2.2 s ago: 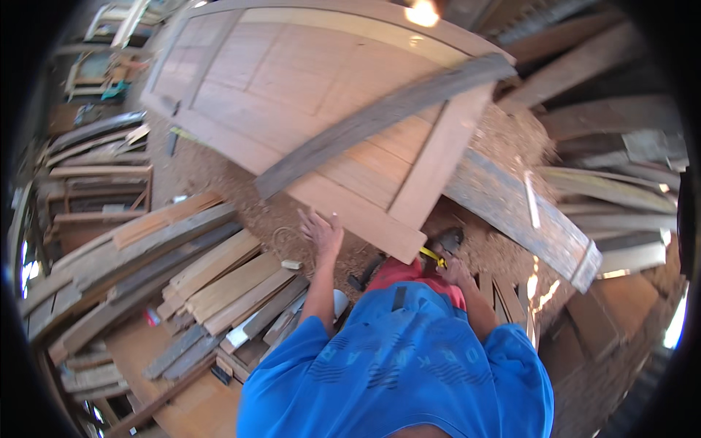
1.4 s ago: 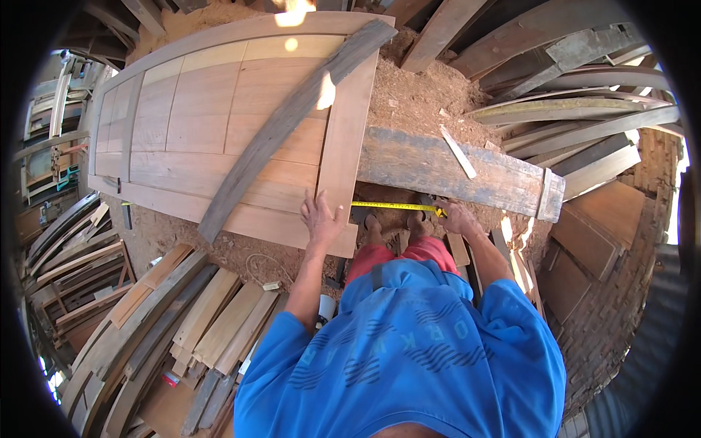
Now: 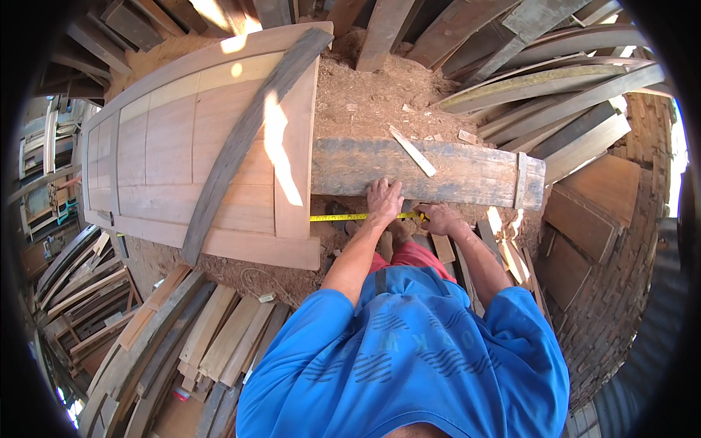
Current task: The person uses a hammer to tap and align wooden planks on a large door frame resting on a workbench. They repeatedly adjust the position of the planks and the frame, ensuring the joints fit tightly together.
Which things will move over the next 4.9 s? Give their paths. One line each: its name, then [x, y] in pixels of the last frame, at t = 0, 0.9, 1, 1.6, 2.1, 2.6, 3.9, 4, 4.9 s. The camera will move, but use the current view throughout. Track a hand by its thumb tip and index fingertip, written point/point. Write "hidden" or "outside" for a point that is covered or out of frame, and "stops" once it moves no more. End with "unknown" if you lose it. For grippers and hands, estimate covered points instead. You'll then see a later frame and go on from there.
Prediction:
yellow tape measure: [423, 216] [437, 249] [445, 239] [487, 170] [489, 181] stops
long weathered grey plank: [241, 134] [241, 134] [241, 134] [241, 134] [241, 134] [241, 134] [254, 146] [257, 149] [376, 183]
small light wood strip: [413, 151] [413, 151] [413, 151] [413, 151] [426, 159] [459, 171] stops
left hand: [401, 200]/[398, 187] [402, 200]/[395, 188] [400, 202]/[393, 190] [403, 196]/[395, 188] [402, 200]/[393, 189] [394, 199]/[386, 190] [218, 191]/[198, 175] [221, 195]/[203, 180] [367, 208]/[388, 211]
right hand: [423, 227]/[418, 211] [438, 253]/[441, 249] [447, 257]/[450, 252] [484, 174]/[494, 160] [430, 172]/[439, 166] [411, 197]/[417, 198] [385, 200]/[393, 200] [385, 197]/[393, 199] [407, 198]/[415, 194]

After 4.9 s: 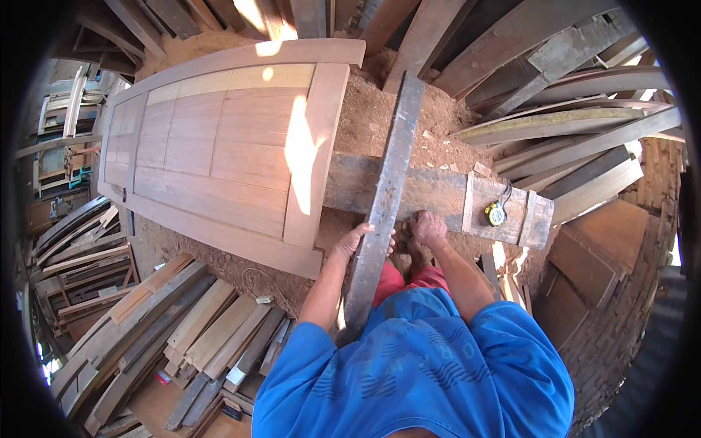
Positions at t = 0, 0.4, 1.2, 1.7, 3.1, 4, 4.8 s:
long weathered grey plank: [386, 203] [381, 189] [383, 197] [386, 191] [395, 189] [390, 196] [389, 211]
left hand: [372, 225]/[391, 231] [366, 208]/[358, 209] [389, 238]/[361, 216] [389, 235]/[361, 214] [400, 229]/[371, 212] [399, 228]/[368, 214] [399, 248]/[367, 235]
right hand: [412, 221]/[420, 218] [411, 220]/[419, 218] [408, 223]/[415, 222] [408, 219]/[415, 220] [408, 221]/[415, 222] [407, 221]/[414, 223] [406, 241]/[411, 242]

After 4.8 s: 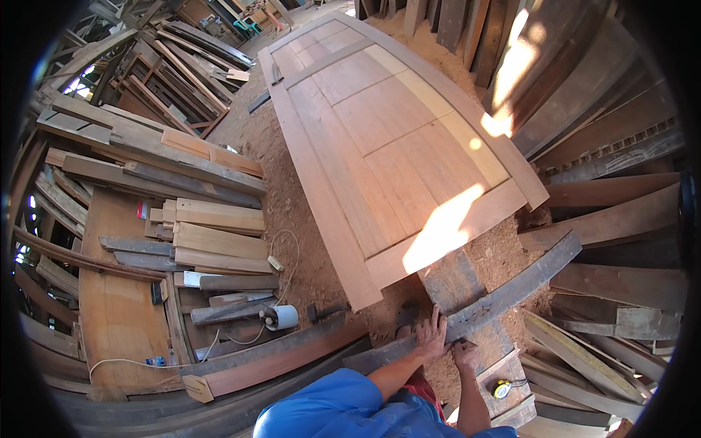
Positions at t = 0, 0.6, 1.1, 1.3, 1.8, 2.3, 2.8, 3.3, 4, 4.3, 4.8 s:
long weathered grey plank: [473, 316] [480, 307] [481, 307] [478, 310] [480, 306] stops
left hand: [450, 344]/[442, 316] [458, 333]/[452, 305] stops
right hand: [457, 344]/[457, 347] [467, 334]/[467, 340] [466, 336]/[466, 339] [465, 337]/[466, 342] [462, 336]/[463, 340] [465, 334]/[466, 340] stops

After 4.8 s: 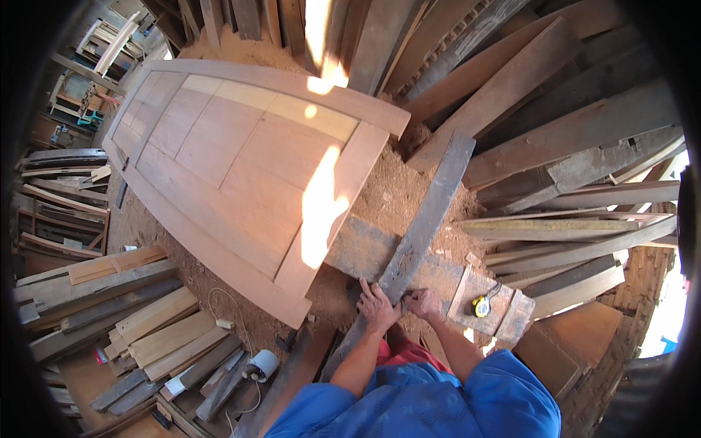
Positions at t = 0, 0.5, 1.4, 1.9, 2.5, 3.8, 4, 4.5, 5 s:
long weathered grey plank: [404, 264] [404, 264] [402, 262] [406, 263] [411, 271] [405, 271] [399, 281] [399, 293] [399, 293]
left hand: [397, 304]/[372, 283] [395, 301]/[373, 282] [390, 302]/[367, 281] [390, 310]/[363, 288] [382, 322]/[358, 299] [370, 305]/[355, 289] [363, 312]/[349, 294] [305, 353]/[303, 344] [286, 324]/[282, 324]
right hand: [407, 299]/[412, 304] [405, 296]/[409, 303] [420, 240]/[422, 243] [422, 248]/[426, 247] [418, 253]/[422, 252] [409, 246]/[421, 241] [347, 259]/[352, 248] [250, 276]/[248, 267] [250, 277]/[247, 270]

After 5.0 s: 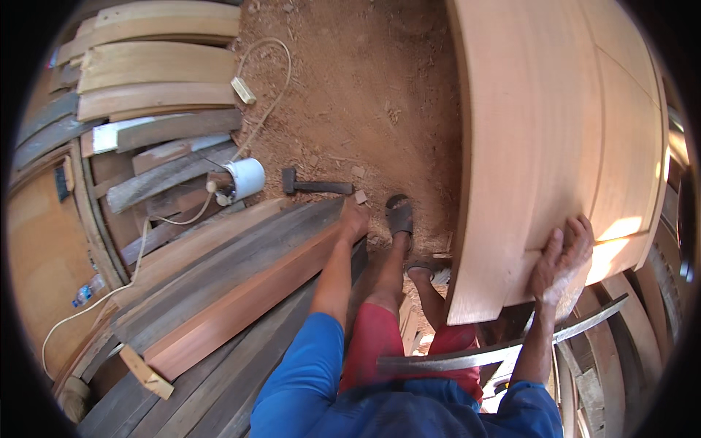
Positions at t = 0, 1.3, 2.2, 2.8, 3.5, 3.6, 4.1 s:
long weathered grey plank: [515, 347] [515, 347] [540, 333] [528, 303] [548, 300] [550, 300] [544, 299]
dark hatchet-style hammer: [313, 185] [283, 233] [557, 376] [545, 387] [539, 383] [539, 385] [547, 384]
left hand: [366, 211]/[354, 198] [224, 307]/[241, 302] [542, 431]/[558, 419] [550, 385]/[572, 369] [552, 388]/[570, 380] stops
right hand: [560, 231]/[573, 218] [579, 283]/[598, 271] [563, 416]/[563, 407] [558, 410]/[554, 407] [553, 416]/[551, 411] [552, 418]/[550, 414] [558, 421]/[559, 411]

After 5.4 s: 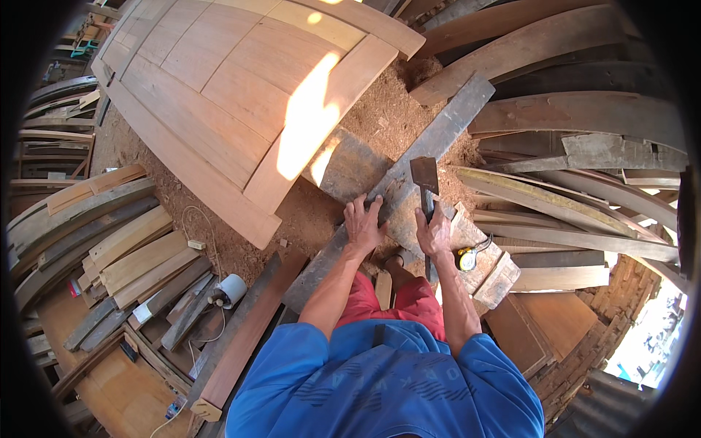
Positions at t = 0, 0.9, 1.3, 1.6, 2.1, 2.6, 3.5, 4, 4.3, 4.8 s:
long weathered grey plank: [391, 188] [387, 197] [390, 197] [389, 197] [383, 197] [384, 196] [381, 203] [380, 209] [372, 218] [361, 227]
dark hatchet-style hammer: [428, 206] [424, 203] [427, 204] [440, 228] [426, 205] [425, 200] [423, 217] [411, 235] [389, 245] [361, 269]
left hand: [384, 224]/[379, 198] [382, 226]/[371, 203] [365, 224]/[346, 221] [363, 224]/[347, 221] [361, 223]/[344, 222] [360, 222]/[345, 219] [359, 224]/[342, 224] [342, 233]/[334, 238] [338, 238]/[333, 241] [325, 244]/[323, 244]
right hand: [418, 211]/[431, 209] [417, 208]/[428, 208] [420, 209]/[431, 207] [427, 231]/[439, 221] [419, 211]/[431, 209] [418, 211]/[430, 211] [416, 222]/[429, 220] [400, 242]/[417, 233] [383, 256]/[396, 239] [371, 278]/[368, 259]

